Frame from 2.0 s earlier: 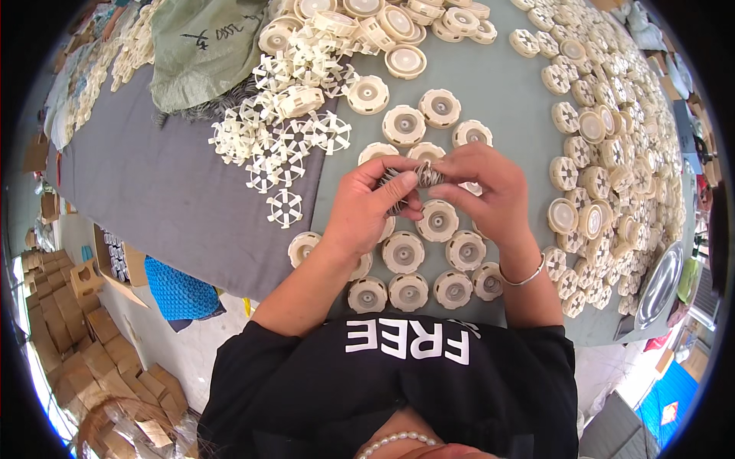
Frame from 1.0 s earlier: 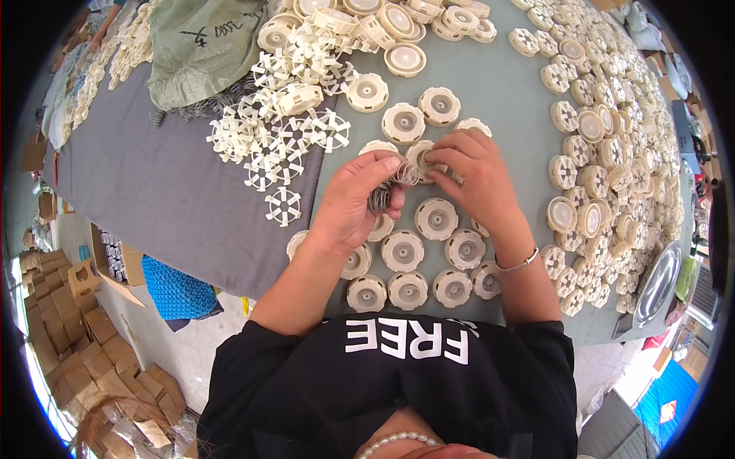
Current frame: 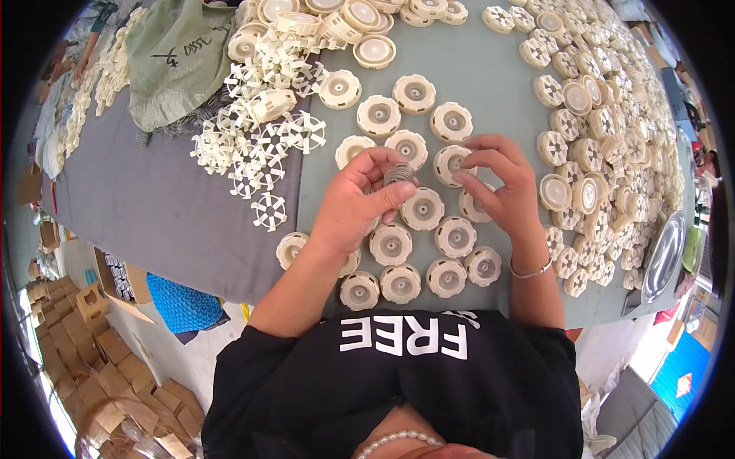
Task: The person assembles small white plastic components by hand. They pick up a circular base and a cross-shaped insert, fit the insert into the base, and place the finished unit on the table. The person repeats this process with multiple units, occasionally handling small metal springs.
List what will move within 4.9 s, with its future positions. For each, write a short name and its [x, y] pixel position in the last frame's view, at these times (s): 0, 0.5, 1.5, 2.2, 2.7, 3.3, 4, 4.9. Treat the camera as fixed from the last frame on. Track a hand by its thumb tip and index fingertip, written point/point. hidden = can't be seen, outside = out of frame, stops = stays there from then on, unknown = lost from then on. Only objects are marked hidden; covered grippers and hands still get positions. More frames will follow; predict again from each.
bunch of metal springs: [396, 181] [418, 190] [404, 193] [380, 232] [310, 170] [313, 166] [327, 172] [372, 170]
round white plastic base: [374, 50] [374, 50] [374, 50] [374, 50] [374, 50] [400, 40] hidden [435, 90]
round white plastic base: [340, 88] [340, 88] [340, 88] [340, 88] [340, 88] [340, 88] [342, 89] [398, 99]
small metal spring: hidden hidden hidden [401, 223] [350, 162] [350, 159] hidden hidden
left hand: [407, 180]/[406, 161] [414, 183]/[416, 175] [426, 207]/[423, 178] [395, 207]/[396, 248] [281, 128]/[318, 152] [287, 128]/[319, 149] [305, 131]/[334, 153] [367, 155]/[388, 168]
right hand: [459, 178]/[464, 163] [427, 198]/[423, 171] [444, 192]/[441, 172] [433, 209]/[419, 199] [369, 163]/[367, 151] [398, 49]/[397, 27] [344, 90]/[350, 64] [393, 159]/[376, 138]

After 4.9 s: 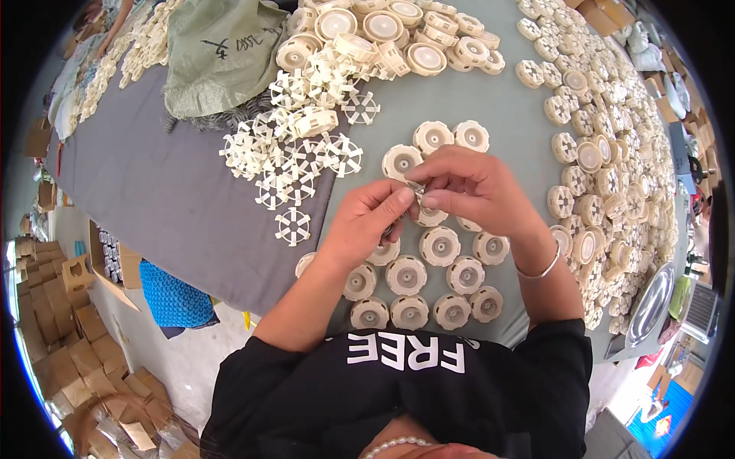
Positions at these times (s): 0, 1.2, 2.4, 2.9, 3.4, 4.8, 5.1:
bunch of metal springs: [404, 204] [421, 204] [391, 214] [382, 204] [385, 205] [406, 356] [413, 354]
small metal spring: hidden hidden [429, 213] [435, 136] stops
small metal spring: hidden hidden hidden hidden hidden [527, 290] [511, 269]
left hand: [402, 189]/[417, 204] [419, 206]/[418, 203] [395, 177]/[409, 202] [376, 166]/[399, 185] [379, 168]/[402, 188] [411, 360]/[424, 348] [416, 359]/[424, 347]
right hand: [428, 199]/[414, 176] [437, 212]/[439, 190] [442, 220]/[434, 217] [437, 144]/[448, 133] [427, 72]/[428, 51] [520, 290]/[531, 279] [509, 272]/[517, 261]

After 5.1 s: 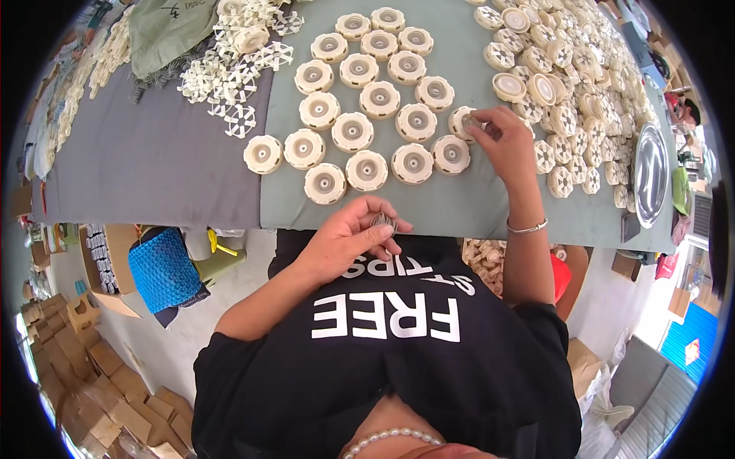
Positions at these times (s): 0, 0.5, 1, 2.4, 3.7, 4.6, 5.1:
bunch of metal springs: [385, 225] [385, 225] [339, 201] [316, 217] [256, 156] stops
white spoked plastic insert: [239, 120] [239, 120] [239, 120] [239, 120] [239, 120] [243, 91] [336, 229]
small metal spring: hidden hidden hidden [328, 217] [326, 109] hidden hidden
left hand: [388, 228]/[397, 216] [383, 238]/[385, 209] [327, 204]/[341, 197] [310, 215]/[321, 216] [270, 156]/[258, 143] [240, 149]/[237, 142] [322, 219]/[337, 223]
right hand: [470, 129]/[475, 117] [395, 233]/[392, 213] [382, 221]/[375, 188] [328, 234]/[313, 207] [331, 113]/[328, 99] [245, 80]/[238, 72] [343, 230]/[306, 203]

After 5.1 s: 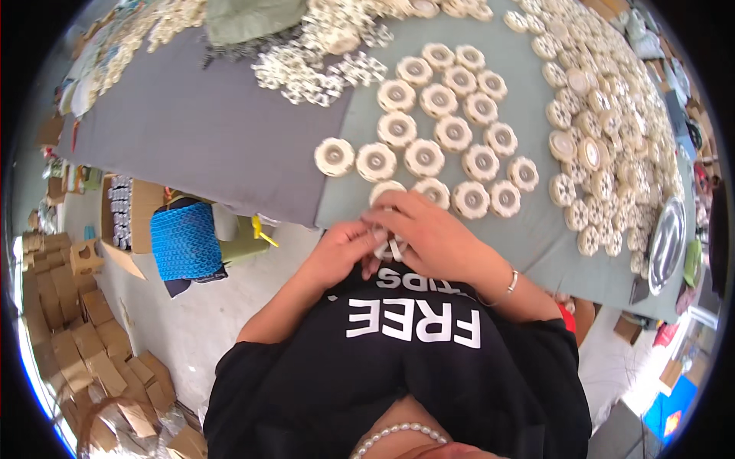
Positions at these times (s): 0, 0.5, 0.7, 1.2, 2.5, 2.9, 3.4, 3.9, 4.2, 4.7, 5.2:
round white plastic base: [470, 200] [470, 200] [470, 200] [475, 211] [565, 207] hidden hidden hidden hidden hidden hidden
round white plastic base: [504, 199] [504, 199] [504, 199] [504, 199] [504, 199] [503, 199] [503, 199] [505, 205] [486, 231] stops
white spoked plastic insert: [390, 244] [460, 270] [474, 253] [539, 217] [566, 206] hidden hidden hidden hidden hidden hidden
bunch of white spoked inserts: hidden hidden hidden hidden [363, 70] [356, 69] [399, 46] [536, 230] [532, 222] stops
white spoked plastic insert: hidden hidden hidden hidden hidden hidden hidden hidden hidden [542, 254] [504, 252]
left hand: [378, 232]/[389, 238] [458, 267]/[456, 271] [455, 257]/[455, 246] [464, 235]/[480, 195] [470, 263]/[480, 228] [484, 238]/[494, 201] [483, 229]/[490, 194] [495, 232]/[502, 189] [470, 252]/[490, 211] [462, 257]/[485, 214] [473, 251]/[479, 210]
right hand: [397, 246]/[371, 214] [465, 292]/[460, 252] [477, 272]/[482, 231] [532, 236]/[550, 210] [557, 229]/[580, 204] [379, 94]/[371, 63] [402, 71]/[393, 36] [529, 251]/[553, 208] [539, 259]/[561, 221] [541, 272]/[557, 237] [503, 268]/[519, 234]

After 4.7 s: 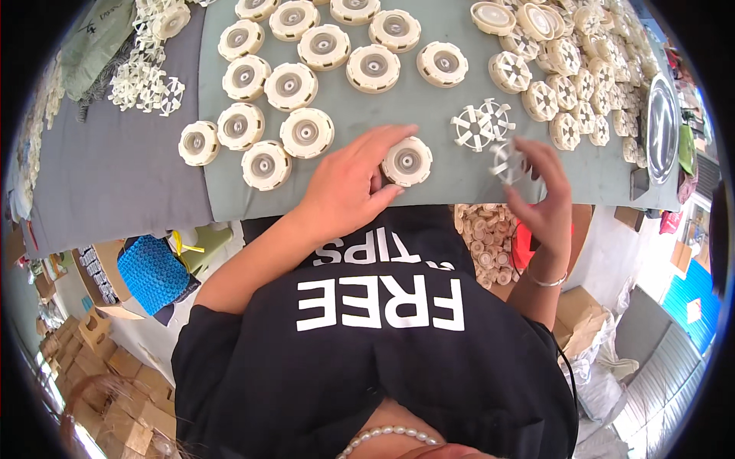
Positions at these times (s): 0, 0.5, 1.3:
round white plastic base: [407, 161] [405, 160] [530, 78]
white spoked plastic insert: [508, 162] [448, 174] [531, 76]
left hand: [397, 193]/[409, 131] [404, 186]/[398, 130] [418, 137]/[432, 85]
right hand: [512, 185]/[522, 137] [455, 195]/[462, 147] [521, 124]/[551, 83]

